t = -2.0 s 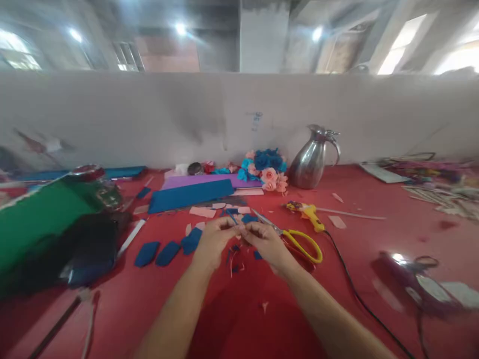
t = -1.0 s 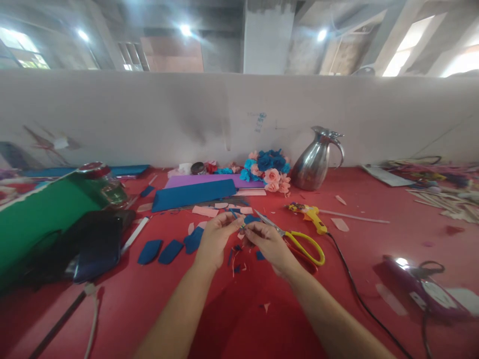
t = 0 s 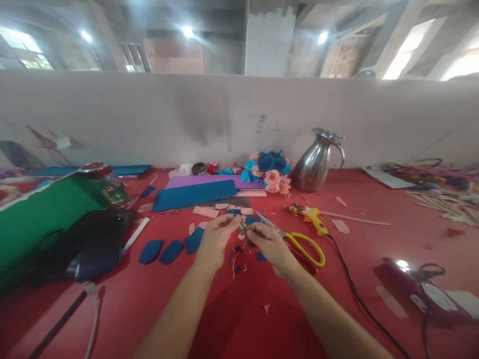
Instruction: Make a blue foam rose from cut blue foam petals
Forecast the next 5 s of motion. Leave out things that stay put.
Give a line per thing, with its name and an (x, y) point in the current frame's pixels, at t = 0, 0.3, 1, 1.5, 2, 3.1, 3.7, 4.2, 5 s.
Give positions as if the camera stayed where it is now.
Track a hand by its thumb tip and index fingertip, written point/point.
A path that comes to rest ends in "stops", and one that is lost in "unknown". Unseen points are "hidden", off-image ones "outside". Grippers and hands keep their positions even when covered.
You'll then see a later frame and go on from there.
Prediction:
scissors with yellow and red handles: (291, 239) (291, 239) (291, 239) (284, 236) (290, 232) (280, 252) (290, 233) (302, 239) (302, 239)
thin rolled blue foam strip: (243, 225) (246, 223) (247, 222) (236, 217) (239, 215) (242, 222) (239, 221) (246, 222) (247, 225)
right hand: (244, 229)/(245, 238) (246, 228)/(246, 236) (246, 227)/(245, 237) (293, 245)/(292, 229) (293, 245)/(292, 227) (277, 264)/(273, 248) (298, 243)/(292, 231) (244, 232)/(240, 234) (248, 236)/(244, 241)

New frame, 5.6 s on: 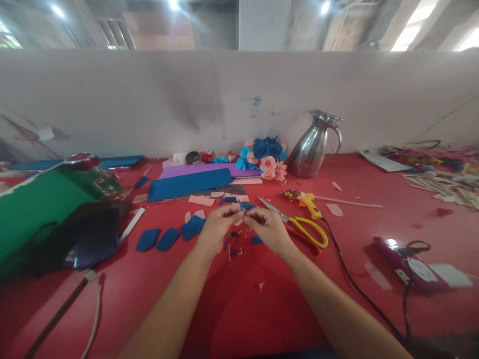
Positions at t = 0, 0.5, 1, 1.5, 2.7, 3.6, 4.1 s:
thin rolled blue foam strip: (244, 211) (222, 197) (231, 210) (232, 208) (236, 210) (225, 209) (224, 208)
small blue foam rectangle: (257, 240) (260, 239) (255, 218) (256, 218) (250, 211) (245, 219) (236, 240)
left hand: (247, 212)/(244, 213) (227, 199)/(224, 203) (243, 211)/(243, 211) (251, 216)/(245, 217) (257, 216)/(256, 214) (247, 211)/(245, 210) (245, 212)/(240, 214)
right hand: (244, 218)/(242, 222) (266, 236)/(264, 236) (260, 224)/(261, 226) (254, 223)/(256, 215) (248, 224)/(246, 218) (244, 227)/(248, 227) (299, 200)/(301, 196)

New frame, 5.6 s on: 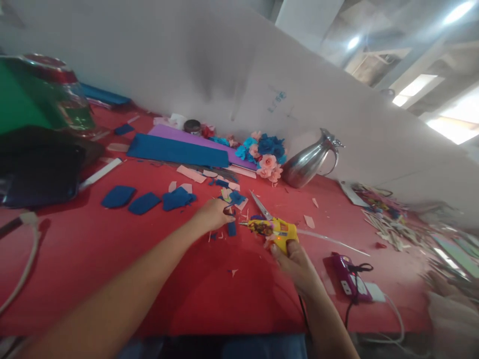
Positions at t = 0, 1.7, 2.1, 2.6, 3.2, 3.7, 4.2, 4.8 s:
yellow hot glue gun: (279, 231) (289, 207) stops
thin rolled blue foam strip: (228, 210) (225, 203) (227, 206) (235, 194) (244, 199) stops
small blue foam rectangle: (231, 228) (231, 228) (232, 214) (260, 195) (275, 191) (272, 191) stops
left hand: (232, 219)/(228, 220) (227, 210)/(227, 212) (226, 210)/(234, 209) (234, 193)/(238, 194) (247, 206)/(246, 199) (249, 208)/(246, 202) stops
right hand: (272, 244)/(268, 241) (285, 204)/(289, 212) (235, 215)/(231, 213) (250, 200)/(248, 203) (258, 196)/(256, 197) stops

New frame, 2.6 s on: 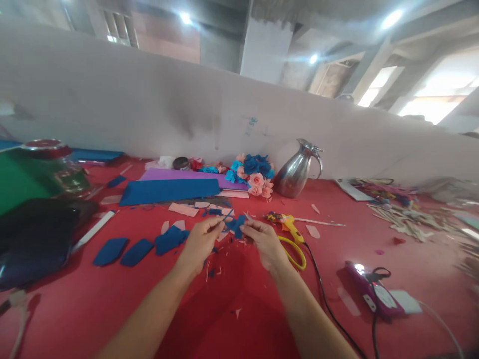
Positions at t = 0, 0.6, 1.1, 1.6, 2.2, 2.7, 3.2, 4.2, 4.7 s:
thin rolled blue foam strip: (227, 223) (235, 227) stops
small blue foam rectangle: (239, 225) (251, 220) stops
left hand: (225, 222)/(230, 221) (239, 234)/(237, 226) (241, 236)/(237, 230) (240, 235)/(235, 231) (240, 235)/(235, 232) (238, 234)/(235, 233) (236, 233)/(232, 233) (236, 227)/(232, 232) (240, 233)/(236, 238)

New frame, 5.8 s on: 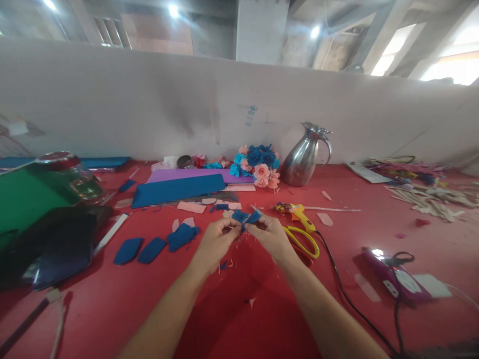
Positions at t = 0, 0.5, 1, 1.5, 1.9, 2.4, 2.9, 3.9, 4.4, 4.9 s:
small blue foam rectangle: (252, 217) (253, 218) (253, 218) (252, 219) (252, 219) (252, 219) (253, 220) (254, 220) (253, 218) (246, 208)

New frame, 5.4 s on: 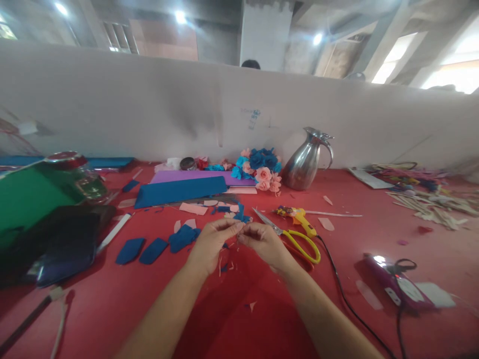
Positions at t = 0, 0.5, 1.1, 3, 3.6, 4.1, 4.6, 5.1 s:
scissors with yellow and red handles: (287, 235) (287, 235) (287, 235) hidden (259, 254) (268, 255) stops
small blue foam rectangle: (245, 220) (245, 223) (246, 220) (236, 212) (237, 213) (238, 213) (243, 216) (243, 218)
right hand: (236, 238)/(238, 241) (234, 240)/(235, 244) (256, 218)/(250, 223) unknown

